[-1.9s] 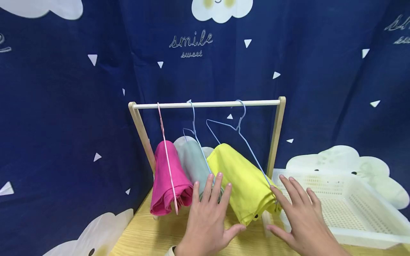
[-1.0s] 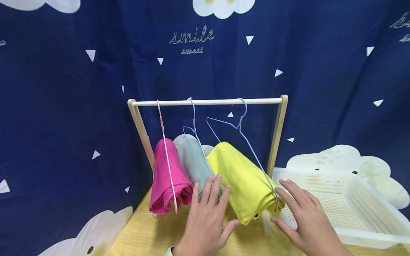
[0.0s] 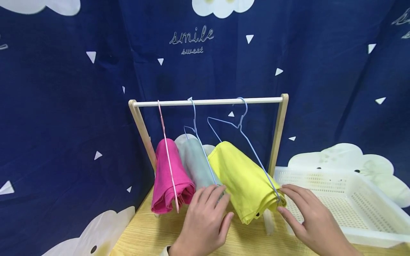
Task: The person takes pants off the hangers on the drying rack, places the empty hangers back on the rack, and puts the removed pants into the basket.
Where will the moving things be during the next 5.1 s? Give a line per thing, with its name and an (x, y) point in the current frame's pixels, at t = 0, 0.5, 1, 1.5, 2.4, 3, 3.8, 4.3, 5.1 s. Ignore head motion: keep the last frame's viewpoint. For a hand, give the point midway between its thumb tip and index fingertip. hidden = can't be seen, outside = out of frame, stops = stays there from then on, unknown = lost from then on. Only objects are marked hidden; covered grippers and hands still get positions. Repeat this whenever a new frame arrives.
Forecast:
left hand: (232, 203) (216, 199) (194, 182) (177, 167) (161, 160) (156, 152) (145, 137) (146, 131) (148, 129)
right hand: (279, 198) (279, 197) (283, 197) (286, 196) (287, 195) (288, 194) (288, 193) (289, 193) (286, 190)

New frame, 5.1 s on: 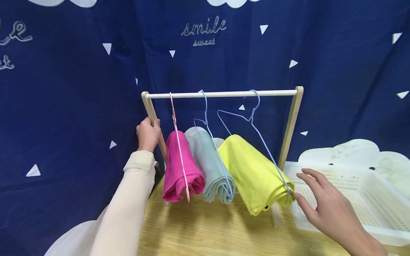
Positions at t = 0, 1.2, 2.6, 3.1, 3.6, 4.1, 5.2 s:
right hand: (297, 185) (289, 179) (265, 144) (258, 135) (251, 133) (253, 132) (251, 125)

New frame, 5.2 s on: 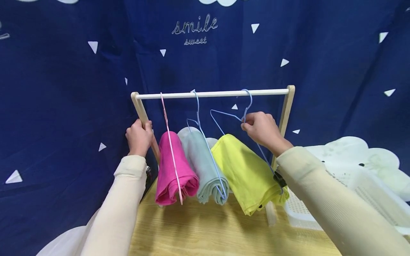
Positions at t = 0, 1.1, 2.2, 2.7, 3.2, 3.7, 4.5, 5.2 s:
blue wire hanger: (243, 125) (242, 125) (247, 124) (252, 125) (259, 122) (266, 123) (269, 120) (273, 127)
yellow folded pants: (247, 174) (247, 172) (251, 172) (259, 176) (264, 176) (270, 179) (273, 177) (282, 185)
right hand: (244, 125) (243, 125) (250, 123) (252, 123) (260, 123) (266, 122) (270, 120) (276, 127)

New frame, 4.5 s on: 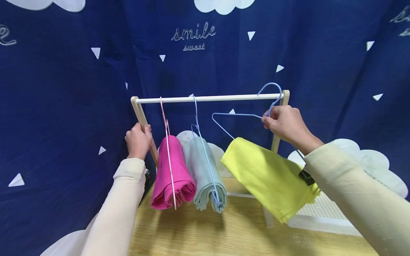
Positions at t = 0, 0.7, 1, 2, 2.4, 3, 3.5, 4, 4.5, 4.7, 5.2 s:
blue wire hanger: (265, 123) (269, 130) (269, 135) (276, 149) (277, 155) (283, 155) (287, 158) (292, 162) (296, 164) (295, 164) (296, 168)
yellow folded pants: (270, 178) (278, 185) (288, 193) (314, 210) (323, 219) (325, 218) (319, 220) (300, 215) (299, 220) (298, 219) (291, 222)
right hand: (267, 123) (272, 129) (272, 135) (281, 148) (284, 153) (293, 153) (297, 156) (299, 160) (300, 162) (300, 161) (300, 168)

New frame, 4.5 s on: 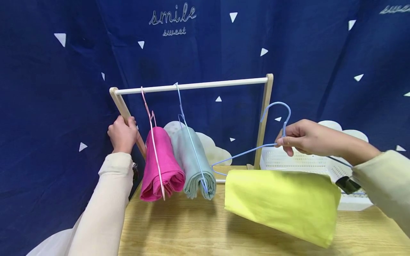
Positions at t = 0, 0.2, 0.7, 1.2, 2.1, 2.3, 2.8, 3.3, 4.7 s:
blue wire hanger: (280, 149) (279, 149) (280, 154) (281, 162) (281, 156) (282, 153) (283, 156) (284, 154) (294, 149)
yellow folded pants: (283, 203) (282, 202) (276, 205) (272, 213) (271, 209) (271, 206) (276, 211) (276, 209) (281, 205)
left hand: (132, 118) (133, 118) (132, 118) (133, 118) (133, 118) (133, 118) (133, 121) (130, 121) (197, 143)
right hand: (284, 148) (284, 147) (284, 153) (282, 162) (282, 151) (281, 147) (282, 149) (283, 148) (292, 143)

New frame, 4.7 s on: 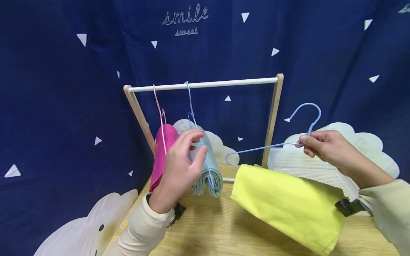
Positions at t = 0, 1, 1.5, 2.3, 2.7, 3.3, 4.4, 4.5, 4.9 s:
blue wire hanger: (303, 149) (301, 151) (303, 152) (298, 153) (298, 153) (297, 154) (293, 157) stops
left hand: (207, 141) (249, 176) (245, 177) (242, 179) (247, 182) (252, 186) (255, 189) (255, 188) (253, 185)
right hand: (302, 144) (300, 145) (301, 147) (297, 148) (296, 148) (297, 150) (295, 155) (294, 156) (296, 158)

